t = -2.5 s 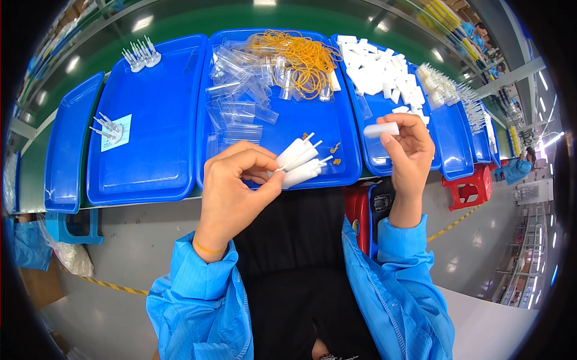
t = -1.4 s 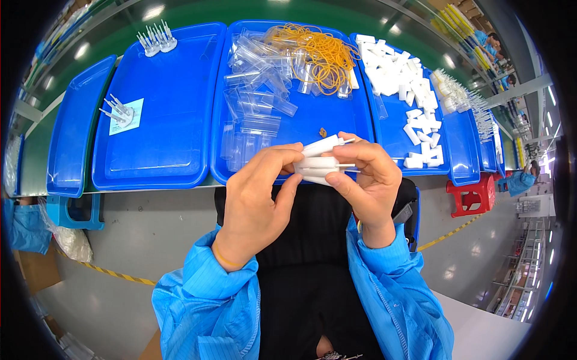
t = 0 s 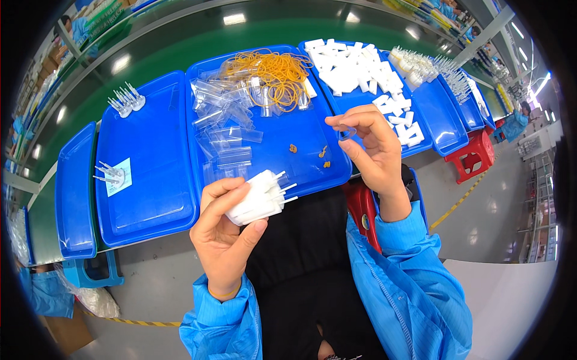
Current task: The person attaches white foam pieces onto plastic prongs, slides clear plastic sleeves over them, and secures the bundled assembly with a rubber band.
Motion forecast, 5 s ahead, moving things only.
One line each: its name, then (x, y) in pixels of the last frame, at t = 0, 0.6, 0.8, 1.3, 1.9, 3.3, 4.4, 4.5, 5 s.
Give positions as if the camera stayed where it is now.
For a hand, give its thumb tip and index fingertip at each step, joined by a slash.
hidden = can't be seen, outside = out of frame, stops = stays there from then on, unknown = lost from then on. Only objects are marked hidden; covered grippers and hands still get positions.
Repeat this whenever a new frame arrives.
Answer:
plastic prong assembly with white foam: (258, 198) (266, 195) (272, 195) (270, 188) (262, 187) (274, 199) (271, 179) (275, 182) (235, 183)
clear plastic sleeve: (347, 132) (316, 212) (309, 215) (308, 221) (307, 218) (313, 180) (288, 160) (282, 170) (242, 183)
left hand: (264, 221)/(246, 185) (276, 214)/(261, 184) (280, 213)/(264, 185) (276, 207)/(264, 184) (269, 199)/(258, 185) (283, 211)/(277, 191) (283, 193)/(261, 168) (286, 195)/(258, 168) (249, 194)/(219, 176)
right hand: (341, 141)/(339, 122) (330, 215)/(310, 201) (326, 218)/(306, 204) (322, 222)/(304, 217) (326, 212)/(310, 203) (321, 179)/(324, 158) (262, 204)/(300, 137) (267, 205)/(289, 141) (282, 174)/(279, 146)

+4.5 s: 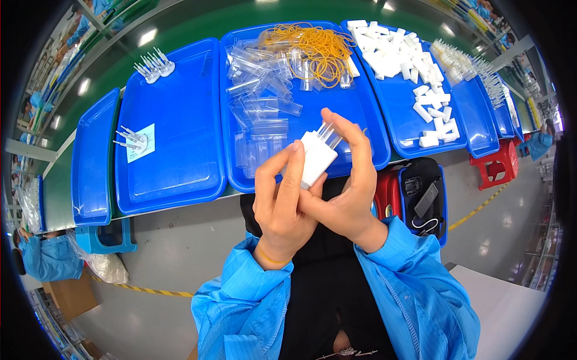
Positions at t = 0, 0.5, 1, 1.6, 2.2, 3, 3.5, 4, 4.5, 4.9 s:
plastic prong assembly with white foam: (314, 158) (271, 156) (275, 161) (295, 158) (299, 173) (284, 177) (291, 170) (296, 172) (299, 176) (302, 168)
clear plastic sleeve: (323, 147) (279, 155) hidden hidden hidden hidden hidden hidden hidden hidden
clear plastic sleeve: hidden (308, 163) (314, 164) (345, 147) (345, 169) (351, 168) (363, 152) (346, 173) (344, 173) (341, 158)
left hand: (322, 174)/(299, 141) (284, 168)/(254, 146) (284, 173)/(256, 149) (294, 181)/(276, 153) (311, 188)/(295, 171) (299, 190)/(291, 170) (294, 186)/(294, 165) (306, 187)/(297, 167) (312, 188)/(304, 169) (312, 185)/(307, 162)
right hand: (301, 182)/(334, 117) (321, 151)/(321, 121) (315, 171)/(311, 159) (358, 150)/(339, 135) (347, 182)/(327, 157) (346, 179)/(348, 153) (371, 149)/(364, 135) (349, 177)/(349, 156) (345, 177)/(348, 156) (341, 161)/(350, 128)

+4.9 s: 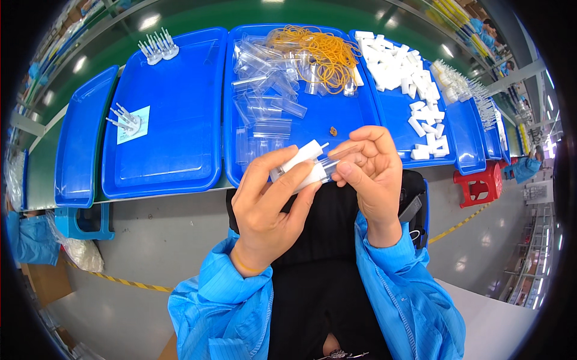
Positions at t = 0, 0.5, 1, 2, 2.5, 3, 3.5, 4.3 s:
plastic prong assembly with white foam: (302, 166) (313, 154) (304, 156) (267, 162) (287, 164) (285, 168) (287, 172) (314, 168)
clear plastic sleeve: (341, 160) (333, 142) (307, 159) hidden hidden hidden hidden hidden
clear plastic sleeve: hidden hidden hidden (328, 132) (333, 176) (352, 179) (333, 164) (326, 137)
left hand: (309, 185)/(308, 161) (306, 179)/(311, 151) (303, 177)/(286, 143) (275, 185)/(261, 182) (290, 182)/(279, 162) (295, 181)/(284, 160) (299, 181)/(289, 163) (307, 152)/(308, 143)
right hand: (340, 164)/(351, 132) (302, 179)/(350, 111) (300, 178)/(325, 130) (331, 143)/(326, 120) (334, 186)/(328, 163) (347, 181)/(350, 158) (338, 177)/(335, 151) (309, 196)/(299, 145)

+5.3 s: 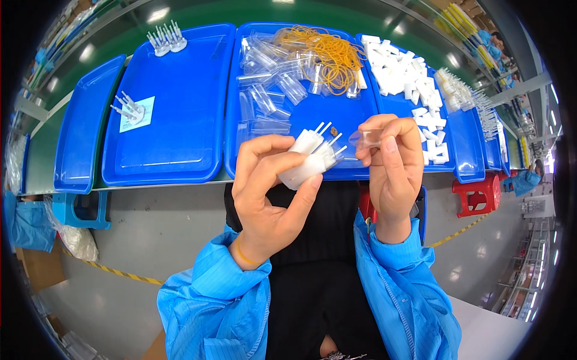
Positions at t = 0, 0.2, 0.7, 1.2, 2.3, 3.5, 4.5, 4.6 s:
plastic prong assembly with white foam: (307, 159) (312, 163) (301, 163) (305, 171) (306, 177) (304, 166) (315, 159) (316, 161)
clear plastic sleeve: (365, 139) (356, 152) (356, 159) (372, 154) (353, 169) (345, 164) (331, 142) (329, 150)
left hand: (315, 174)/(303, 154) (319, 178)/(309, 158) (308, 179)/(300, 160) (310, 186)/(306, 164) (310, 188)/(310, 167) (304, 188)/(311, 166) (311, 182)/(302, 161) (314, 182)/(300, 163)
right hand: (385, 142)/(382, 130) (377, 150)/(373, 127) (383, 147)/(362, 133) (398, 154)/(391, 142) (360, 172)/(362, 151) (349, 171)/(368, 150) (306, 185)/(335, 121) (308, 180)/(345, 129)

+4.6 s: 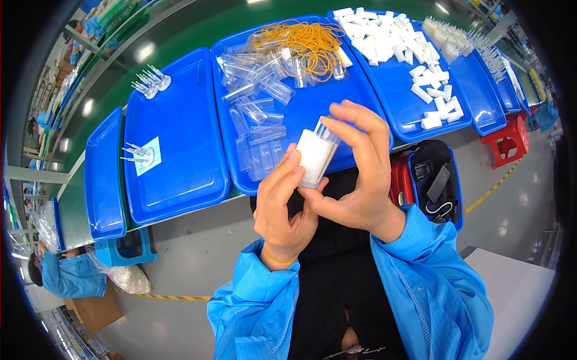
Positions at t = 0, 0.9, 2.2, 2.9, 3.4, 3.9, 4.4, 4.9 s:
plastic prong assembly with white foam: (314, 157) (255, 167) (280, 172) (283, 174) (291, 174) (293, 174) (295, 178) (316, 160)
clear plastic sleeve: hidden hidden (322, 154) (325, 189) (340, 161) (337, 163) (330, 160) (327, 134)
left hand: (322, 177)/(297, 164) (257, 184)/(246, 186) (298, 188)/(273, 199) (293, 184)/(284, 163) (302, 186)/(291, 166) (303, 184)/(296, 162) (306, 188)/(300, 169) (322, 179)/(316, 156)
right hand: (312, 177)/(329, 119) (291, 110)/(287, 96) (323, 176)/(310, 147) (331, 194)/(315, 176) (341, 167)/(342, 143) (334, 172)/(336, 147) (326, 173)/(330, 141) (302, 182)/(329, 100)

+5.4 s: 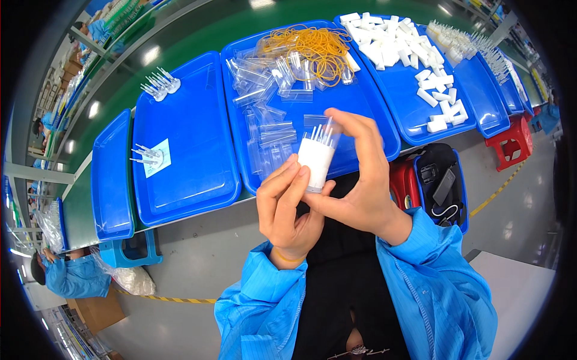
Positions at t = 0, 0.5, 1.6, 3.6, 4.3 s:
plastic prong assembly with white foam: (315, 163) (306, 163) (281, 176) (310, 174) (314, 169)
clear plastic sleeve: (320, 137) (307, 160) hidden hidden hidden
clear plastic sleeve: (317, 121) (317, 121) (329, 131) (351, 163) (353, 162)
right hand: (313, 184)/(333, 115) (302, 186)/(313, 134) (321, 139)/(326, 127) (351, 169)/(357, 145) (356, 161)/(356, 144)

